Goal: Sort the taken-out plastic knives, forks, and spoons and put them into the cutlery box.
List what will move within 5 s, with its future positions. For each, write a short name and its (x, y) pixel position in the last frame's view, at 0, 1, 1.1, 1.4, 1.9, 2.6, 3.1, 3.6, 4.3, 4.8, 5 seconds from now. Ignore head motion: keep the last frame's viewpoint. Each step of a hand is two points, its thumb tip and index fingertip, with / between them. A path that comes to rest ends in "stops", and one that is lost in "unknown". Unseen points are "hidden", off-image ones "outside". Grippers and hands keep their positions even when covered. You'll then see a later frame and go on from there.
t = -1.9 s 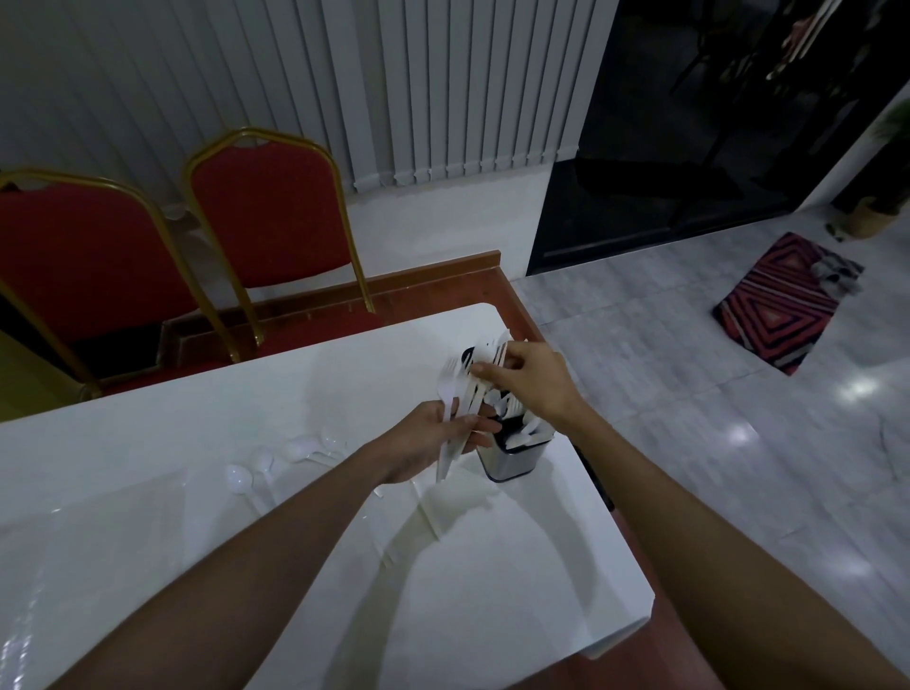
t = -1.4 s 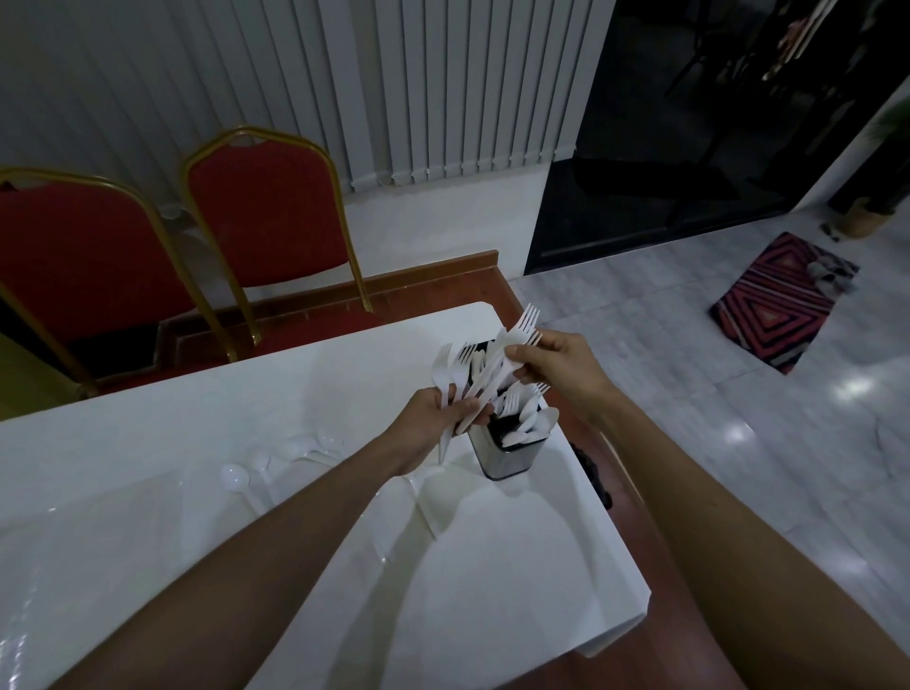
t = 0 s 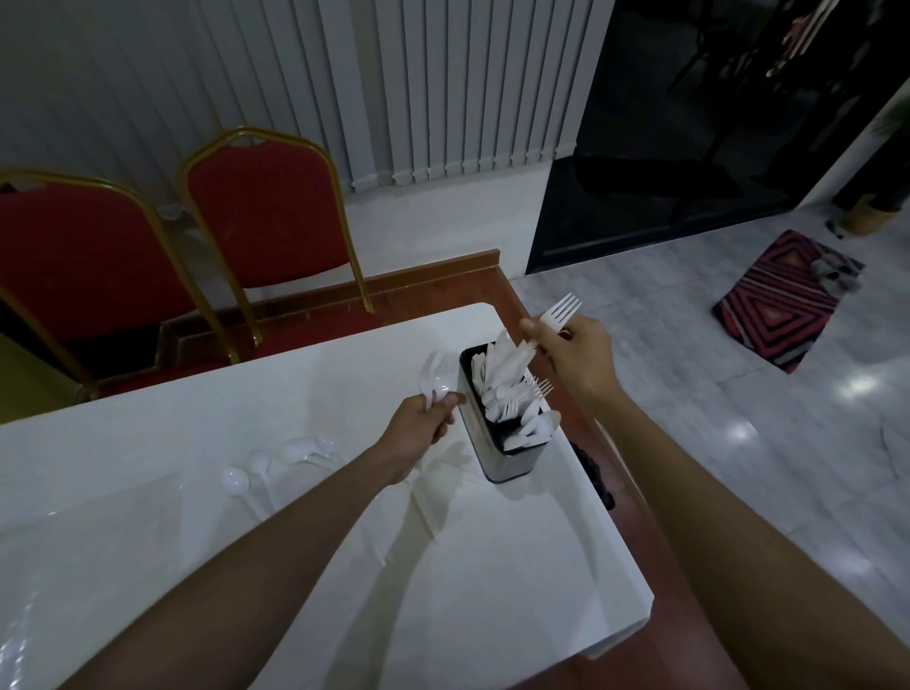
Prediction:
bunch of white plastic forks: (537, 337) (520, 375) (524, 376) (520, 386) (524, 390) (530, 396) (530, 396) (530, 396) hidden hidden hidden
small bunch of white plastic forks: (434, 388) (457, 370) (463, 373) (490, 394) hidden hidden hidden hidden hidden hidden hidden
single white plastic fork: (422, 509) (422, 509) (422, 509) (422, 509) (422, 509) (422, 509) (415, 490) (413, 483) (465, 366) (527, 356) (533, 353)
pair of white plastic spoons: (253, 485) (253, 485) (253, 485) (253, 485) (253, 485) (253, 485) (250, 490) (277, 502) (274, 492) stops
left hand: (449, 395)/(465, 402) (469, 379)/(472, 386) (477, 383)/(477, 394) (494, 405)/(487, 410) (425, 420)/(432, 395) (297, 520)/(296, 512) (293, 515)/(271, 519) (288, 542)/(266, 538) (374, 408)/(374, 399) (469, 408)/(467, 402) (477, 407)/(473, 400)
right hand: (526, 321)/(528, 338) (504, 384)/(525, 385) (508, 385)/(525, 381) (518, 384)/(532, 382) (503, 362)/(492, 348) (450, 471)/(450, 472) (406, 498)/(420, 489) (408, 490)/(420, 491) (457, 381)/(475, 385) (520, 371)/(525, 371) (525, 367)/(530, 365)

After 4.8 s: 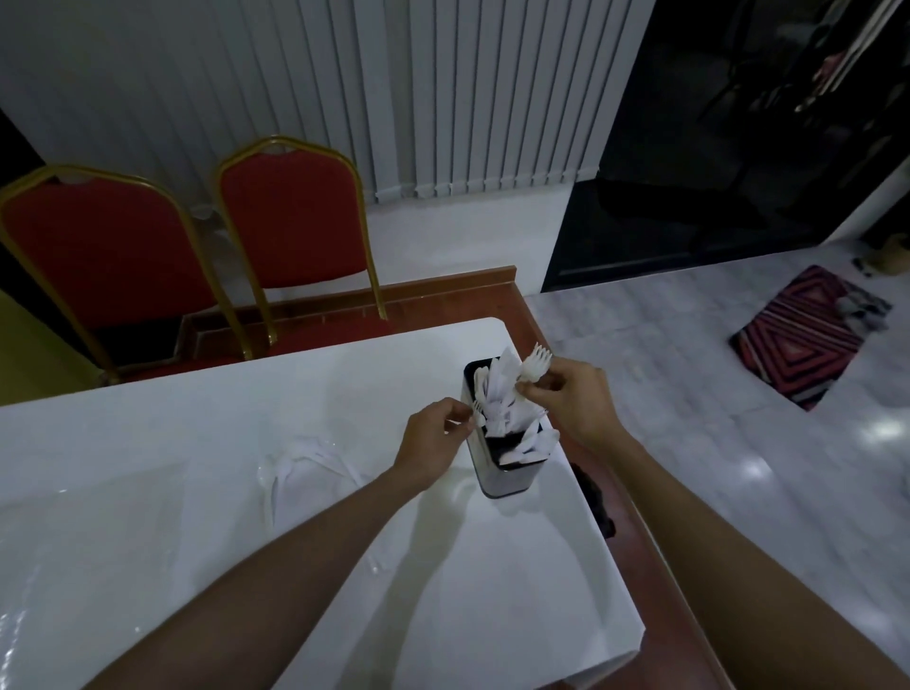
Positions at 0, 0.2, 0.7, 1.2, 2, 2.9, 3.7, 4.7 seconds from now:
pair of white plastic spoons: (273, 487) (273, 487) (273, 487) (273, 487) (273, 487) (273, 487) (271, 486) (283, 509)
left hand: (470, 420)/(468, 414) (477, 419)/(474, 412) (490, 438)/(480, 417) (494, 392)/(495, 379) (500, 400)/(490, 391) (476, 405)/(490, 386) (287, 502)/(260, 507) (295, 536)/(292, 534)
right hand: (522, 387)/(527, 387) (527, 383)/(532, 381) (517, 394)/(523, 395) (516, 381)/(508, 375) (515, 392)/(521, 381) (547, 378)/(519, 365) (357, 472)/(359, 465) (333, 473)/(345, 461)

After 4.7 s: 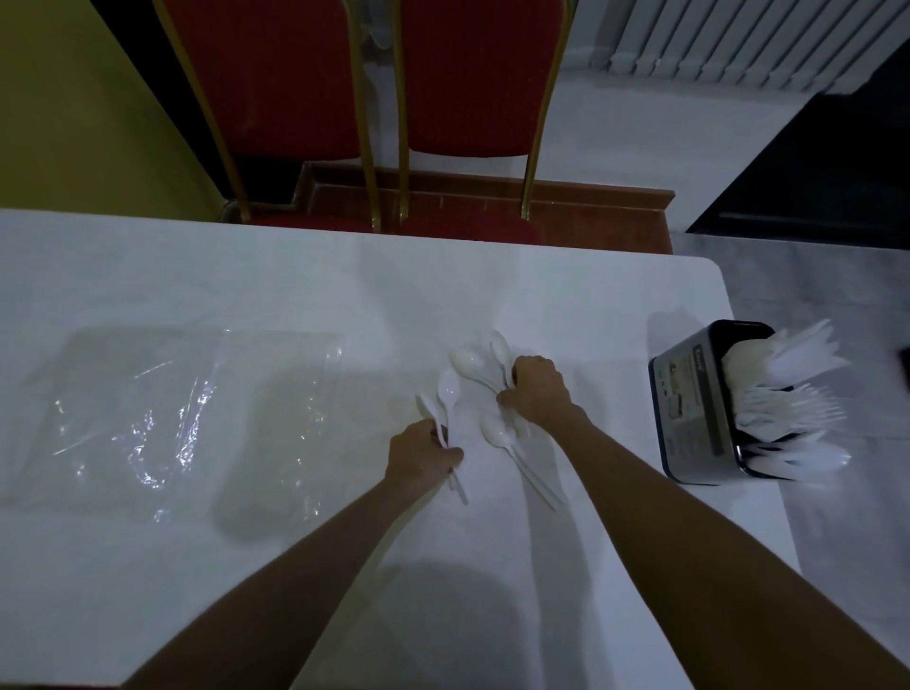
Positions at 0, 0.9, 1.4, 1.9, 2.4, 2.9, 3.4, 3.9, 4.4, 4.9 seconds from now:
pair of white plastic spoons: (444, 420) (511, 439) (602, 390) (834, 369) (831, 436) (830, 434) (858, 444) (866, 452) (841, 446) (858, 467)
bunch of white plastic spoons: (499, 390) (602, 414) (728, 389) (860, 409) (838, 456) (857, 458) (882, 459) (877, 452) (879, 460) (843, 461)
left hand: (459, 455)/(452, 451) (515, 452)/(490, 445) (598, 401)/(571, 409) (786, 405)/(742, 408) (792, 454)/(756, 438) (790, 454)/(762, 454) (790, 448)/(798, 447) (795, 452)/(790, 443) (757, 446)/(748, 451) (751, 448)/(744, 449)
right hand: (499, 396)/(514, 386) (595, 436)/(608, 438) (690, 411)/(716, 442) (813, 434)/(878, 468) (795, 470)/(799, 454) (818, 480)/(831, 428) (850, 450)/(856, 413) (852, 439)/(844, 417) (854, 432)/(852, 435) (819, 444)/(814, 426)

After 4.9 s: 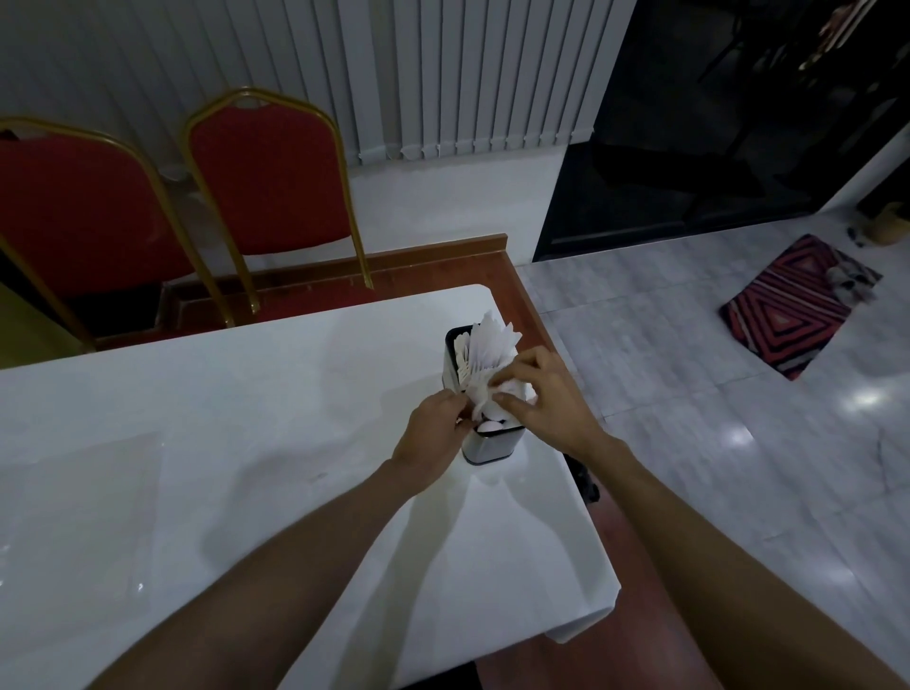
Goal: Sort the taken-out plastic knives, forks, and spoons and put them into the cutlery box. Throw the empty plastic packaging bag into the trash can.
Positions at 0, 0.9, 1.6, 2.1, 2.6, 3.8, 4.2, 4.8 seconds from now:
black and grey cutlery box: (486, 414) (483, 398) (329, 375) (327, 372) (338, 368) stops
clear plastic packaging bag: (71, 541) (71, 541) (71, 541) (71, 541) (71, 541) (109, 540) (171, 553) (202, 548)
left hand: (470, 415)/(468, 417) (438, 362)/(450, 327) (252, 367)/(248, 358) (249, 381)/(243, 373) (198, 430)/(196, 406) (66, 625)/(67, 605) (61, 622)/(34, 621) (53, 611)/(33, 600)
right hand: (497, 397)/(492, 385) (458, 445)/(501, 431) (362, 381)/(360, 332) (350, 365)/(351, 328) (336, 426)/(333, 413) (172, 515)/(198, 480) (232, 545)/(213, 531) (203, 487)/(206, 483)

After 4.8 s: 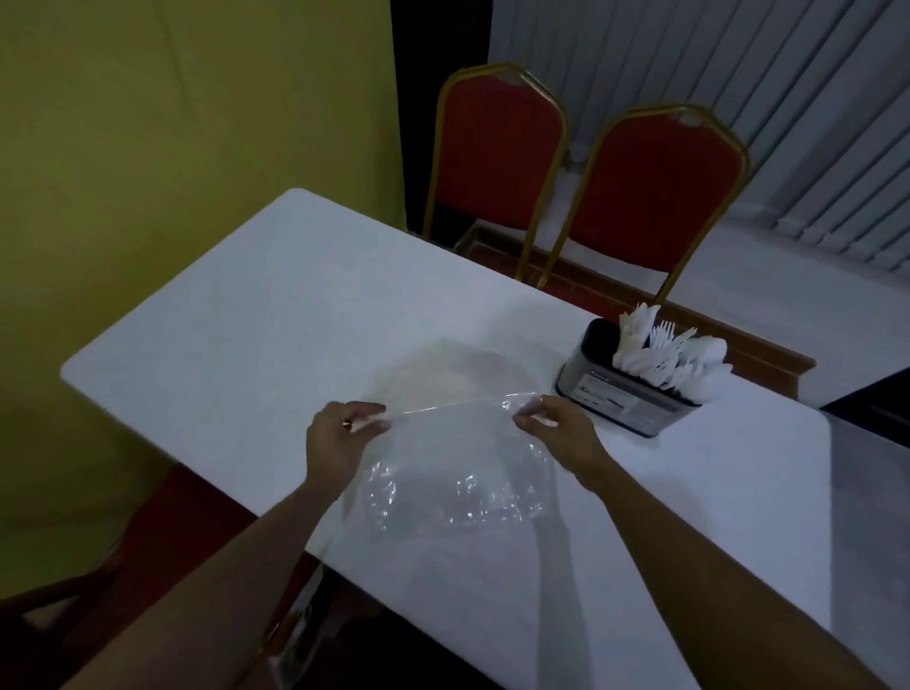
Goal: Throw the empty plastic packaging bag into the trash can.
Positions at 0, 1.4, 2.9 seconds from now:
clear plastic packaging bag: (452, 448) outside (810, 645)
left hand: (389, 423)/(383, 406) (776, 551)/(750, 500) (844, 633)/(826, 615)
right hand: (515, 418)/(517, 417) outside (834, 679)/(837, 671)

